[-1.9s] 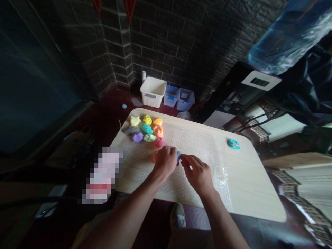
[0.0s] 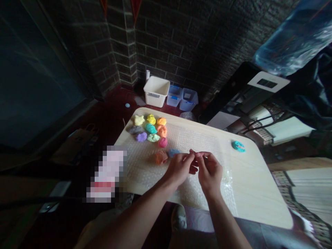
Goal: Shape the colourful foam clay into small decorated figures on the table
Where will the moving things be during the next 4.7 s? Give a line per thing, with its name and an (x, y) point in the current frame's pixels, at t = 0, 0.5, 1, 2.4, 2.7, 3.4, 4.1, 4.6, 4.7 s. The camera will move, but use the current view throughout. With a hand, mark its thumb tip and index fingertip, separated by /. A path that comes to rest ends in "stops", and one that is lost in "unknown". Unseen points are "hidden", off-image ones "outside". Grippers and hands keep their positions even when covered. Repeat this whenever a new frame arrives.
left hand: (196, 154)/(199, 162) (198, 152)/(198, 153) (198, 150)/(201, 150) (202, 152)/(199, 157) (200, 148)/(199, 156) (204, 158)/(198, 150) (202, 152)/(200, 154) (199, 147)/(199, 154) (200, 148)/(197, 156)
right hand: (199, 153)/(199, 155) (197, 158)/(191, 150) (203, 155)/(199, 149) (204, 155)/(197, 152) stops

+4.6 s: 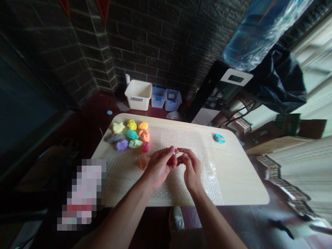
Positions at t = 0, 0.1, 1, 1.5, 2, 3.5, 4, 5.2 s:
small light blue clay piece: (175, 152) (174, 153) (176, 156) (179, 154) (180, 154) (179, 160) hidden hidden
left hand: (176, 147)/(178, 153) (176, 147)/(176, 155) (177, 149)/(178, 161) (162, 145)/(171, 153) (165, 147)/(172, 154) stops
right hand: (184, 153)/(177, 151) (184, 153)/(177, 151) (176, 158)/(174, 151) (176, 156)/(178, 156) (180, 157)/(181, 153) (176, 164)/(180, 160) (182, 156)/(178, 160) (182, 154)/(178, 156)

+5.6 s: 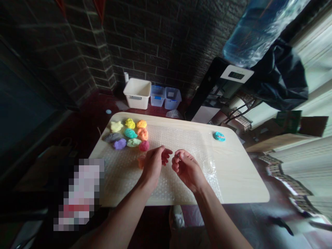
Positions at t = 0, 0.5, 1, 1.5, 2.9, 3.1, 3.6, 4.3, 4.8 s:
left hand: (165, 146)/(171, 153) (165, 147)/(171, 153) (165, 147)/(171, 153) (165, 146)/(170, 152) (165, 146)/(170, 152) (165, 146)/(170, 153) (151, 140)/(157, 145) (111, 134)/(110, 131) (148, 143)/(149, 140)
right hand: (180, 153)/(177, 155) (177, 155)/(179, 157) (178, 153)/(178, 155) (179, 152)/(179, 154) (176, 155)/(177, 150) (177, 153)/(178, 157) (173, 158)/(172, 155) (174, 161)/(170, 159) (173, 160)/(170, 161)

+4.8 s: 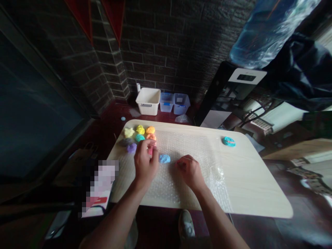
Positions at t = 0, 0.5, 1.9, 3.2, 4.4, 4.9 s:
small purple clay piece: hidden hidden hidden (179, 165) (186, 163) (186, 162)
left hand: (155, 147)/(156, 145) (129, 148)/(127, 141) (132, 148)/(132, 147) (178, 166)/(177, 148) (170, 162)/(174, 161) (171, 161)/(174, 161)
right hand: (179, 165)/(176, 165) (178, 165)/(177, 161) (177, 163)/(177, 162) (179, 167)/(177, 163) (185, 162)/(182, 158) (187, 162)/(185, 162)

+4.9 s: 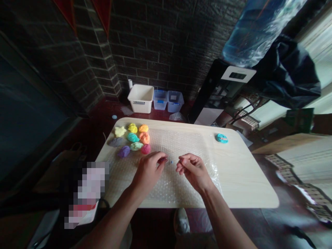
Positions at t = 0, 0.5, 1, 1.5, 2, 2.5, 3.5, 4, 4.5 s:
small purple clay piece: (181, 161) (181, 160) (182, 158) (179, 158) (179, 158) (179, 157) (176, 159) (175, 160) (173, 160)
left hand: (165, 160)/(168, 160) (165, 159)/(169, 159) (165, 159)/(169, 160) (165, 159)/(169, 160) (165, 159)/(169, 160) (163, 158)/(169, 157) (174, 161)/(173, 161) stops
right hand: (182, 161)/(180, 160) (186, 156)/(183, 160) (181, 158)/(178, 154) (181, 156)/(175, 158) (179, 161)/(180, 161) (182, 155)/(177, 154) (177, 161)/(176, 158) stops

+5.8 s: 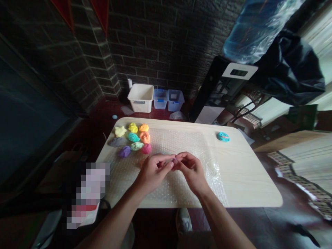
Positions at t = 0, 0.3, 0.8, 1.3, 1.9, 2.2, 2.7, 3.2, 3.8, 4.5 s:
left hand: (173, 163)/(175, 156) (168, 158)/(169, 152) (166, 158)/(168, 153) (166, 158)/(167, 153) (166, 158)/(168, 155) (167, 158)/(168, 155) (166, 157)/(168, 155) (166, 157)/(168, 157) (168, 157)/(168, 164) (171, 158)/(171, 167)
right hand: (175, 160)/(175, 158) (176, 158)/(173, 160) (176, 158)/(172, 159) (173, 162)/(174, 160) (172, 165)/(172, 161) (177, 157)/(172, 156) (178, 157)/(173, 157) (170, 166)/(171, 162) (171, 163)/(169, 159) (173, 163)/(171, 160)

